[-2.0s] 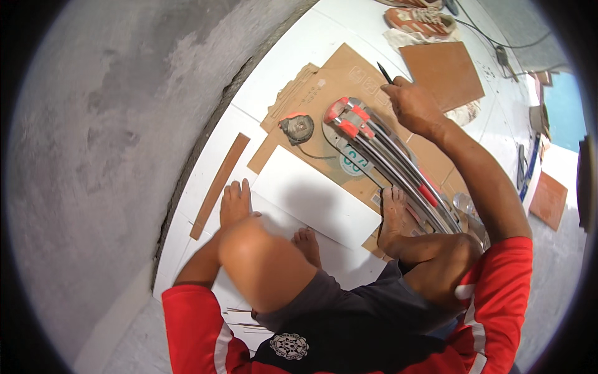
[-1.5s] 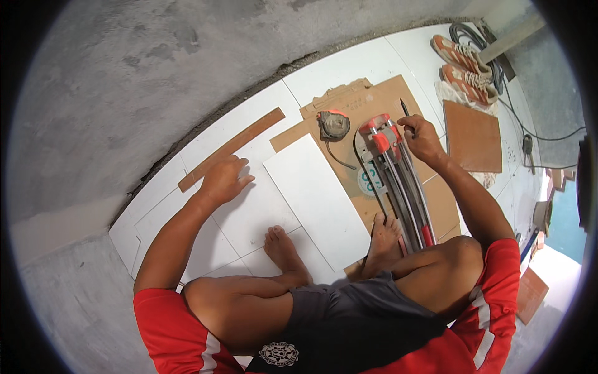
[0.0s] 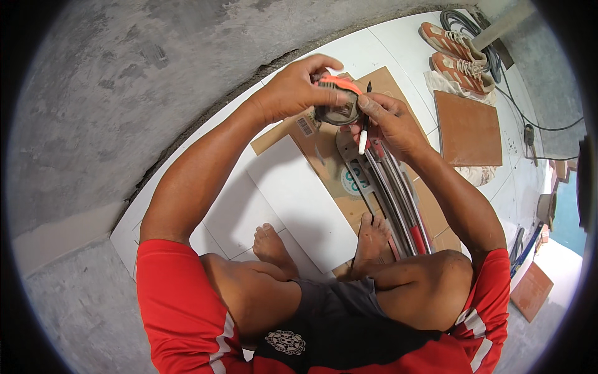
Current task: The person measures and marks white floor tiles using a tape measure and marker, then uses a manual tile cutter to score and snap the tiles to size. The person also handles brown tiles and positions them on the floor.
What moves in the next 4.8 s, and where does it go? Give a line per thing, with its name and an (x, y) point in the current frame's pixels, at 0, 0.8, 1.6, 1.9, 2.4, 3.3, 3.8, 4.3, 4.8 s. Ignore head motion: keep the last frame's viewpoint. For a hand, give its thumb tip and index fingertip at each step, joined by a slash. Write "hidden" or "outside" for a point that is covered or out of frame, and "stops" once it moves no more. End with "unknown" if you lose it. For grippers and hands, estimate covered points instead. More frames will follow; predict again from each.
black marker with white cap: (365, 120) (385, 90) (391, 134) stops
orange and black tape measure: (338, 100) (313, 132) (357, 115) (354, 128) (356, 120) (412, 129) (445, 123) (426, 103) (427, 106)
left hand: (345, 101)/(339, 73) (337, 117)/(328, 100) (349, 81)/(362, 85) (365, 102)/(361, 99) (347, 96)/(348, 104) (263, 62)/(265, 64) (281, 91)/(268, 80) (296, 86)/(283, 70) (295, 89)/(281, 73)
right hand: (362, 97)/(351, 108) (374, 111)/(370, 107) (362, 107)/(349, 87) (356, 122)/(348, 97) (346, 131)/(360, 88) (410, 141)/(398, 113) (439, 129)/(435, 122) (421, 104)/(421, 101) (422, 107)/(422, 103)

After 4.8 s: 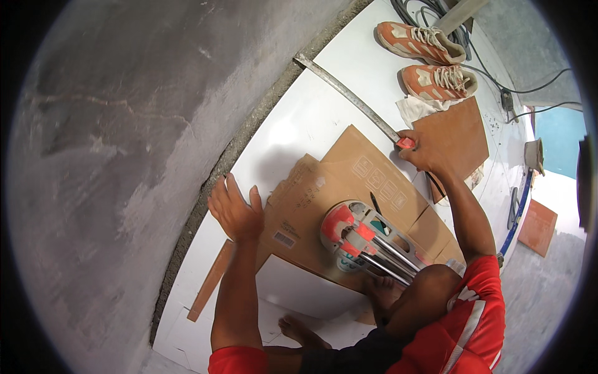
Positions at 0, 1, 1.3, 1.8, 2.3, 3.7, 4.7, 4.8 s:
orange and black tape measure: (406, 144) (400, 151) (399, 151) (401, 151) (400, 148) (327, 253) (320, 262) (320, 262)
left hand: (252, 190)/(228, 176) (251, 191)/(227, 176) (253, 192)/(228, 177) (253, 190)/(229, 175) (252, 190)/(229, 176) (211, 184)/(216, 180) stops
right hand: (402, 152)/(399, 139) (396, 159)/(398, 141) (396, 159)/(398, 141) (396, 158)/(398, 142) (396, 158)/(399, 140) (322, 266)/(323, 243) (315, 274)/(318, 253) (315, 274)/(318, 252)

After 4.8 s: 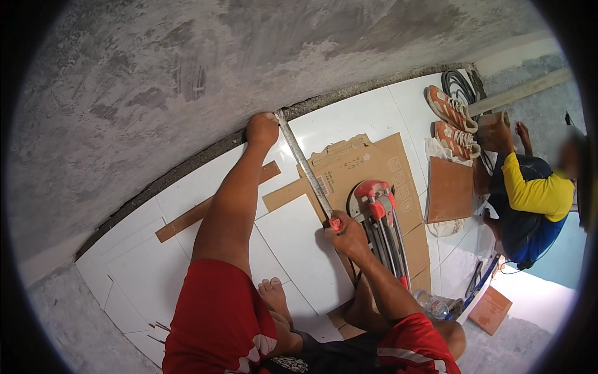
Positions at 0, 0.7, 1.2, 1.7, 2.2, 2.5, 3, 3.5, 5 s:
orange and black tape measure: (335, 224) (334, 221) (334, 220) (334, 221) (339, 231) (312, 244) (261, 248) (263, 246) (248, 242)
right hand: (328, 233)/(335, 216) (328, 228)/(335, 212) (329, 227)/(334, 214) (328, 228)/(335, 213) (330, 237)/(334, 222) (304, 242)/(305, 229) (250, 254)/(254, 229) (267, 238)/(262, 223) (392, 191)/(393, 193)

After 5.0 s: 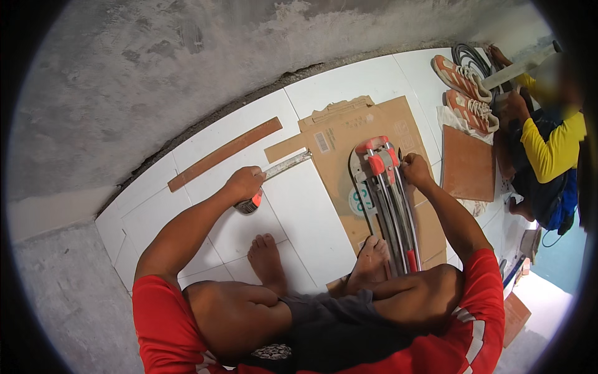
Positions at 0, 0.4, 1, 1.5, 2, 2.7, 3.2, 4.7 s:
black marker with white cap: (400, 156) (402, 153) (389, 98) (316, 123) (307, 125) (300, 129) stops
right hand: (401, 162)/(403, 165) (406, 159)/(410, 157) (388, 99)/(382, 101) (307, 123)/(311, 131) (296, 131)/(300, 137) (291, 138)/(295, 142) (292, 133)/(295, 139) (293, 144)/(295, 145)

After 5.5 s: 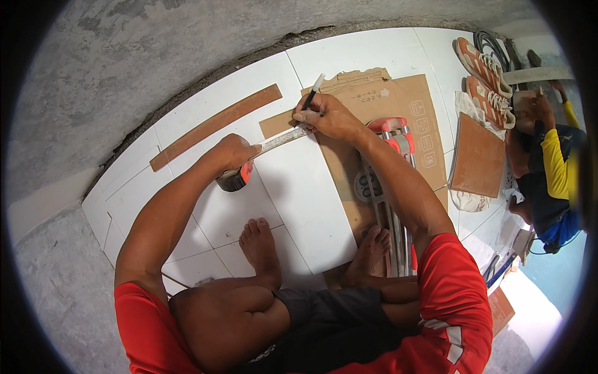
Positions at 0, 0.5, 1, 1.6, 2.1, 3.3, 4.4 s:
black marker with white cap: (309, 99) (327, 98) (349, 254) (343, 258) (337, 232) (403, 188) (375, 199)
orange and black tape measure: (235, 176) (235, 177) (235, 190) (245, 187) (242, 155) (285, 262) (279, 270)
white rectangular tile: (305, 198) (305, 198) (301, 193) (304, 191) (300, 156) (301, 166) (301, 166)
left hand: (259, 148)/(249, 166) (262, 150)/(250, 166) (263, 165)/(253, 178) (268, 157)/(259, 171) (261, 121)/(255, 138) (297, 249)/(300, 238) (286, 254)/(290, 243)
right hand: (298, 115)/(299, 116) (311, 110)/(312, 112) (337, 261)/(338, 262) (329, 261)/(326, 260) (323, 238)/(322, 239) (390, 192)/(388, 188) (366, 203)/(364, 212)

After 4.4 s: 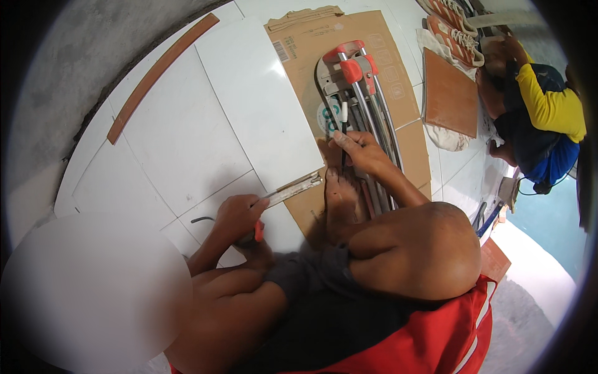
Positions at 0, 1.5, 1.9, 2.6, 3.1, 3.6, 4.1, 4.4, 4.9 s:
black marker with white cap: (344, 131) (345, 150) (352, 154) (358, 153) (361, 152) (356, 152) stops
orange and black tape measure: (252, 233) (253, 213) (241, 217) (242, 218) (243, 219) (241, 217) stops
white rectangular tile: (258, 101) (260, 102) (268, 109) (271, 111) (270, 110) (268, 109) (267, 105) stops
left hand: (257, 212)/(259, 200) (244, 177)/(253, 190) (237, 180)/(246, 195) (237, 179)/(246, 196) (237, 178)/(248, 195) (236, 180)/(245, 195) (233, 177)/(241, 193) stops
right hand: (334, 136)/(334, 149) (333, 162)/(330, 164) (339, 171)/(336, 169) (343, 170)/(338, 166) (345, 170)/(340, 165) (344, 171)/(340, 165) (336, 171)/(331, 165) stops

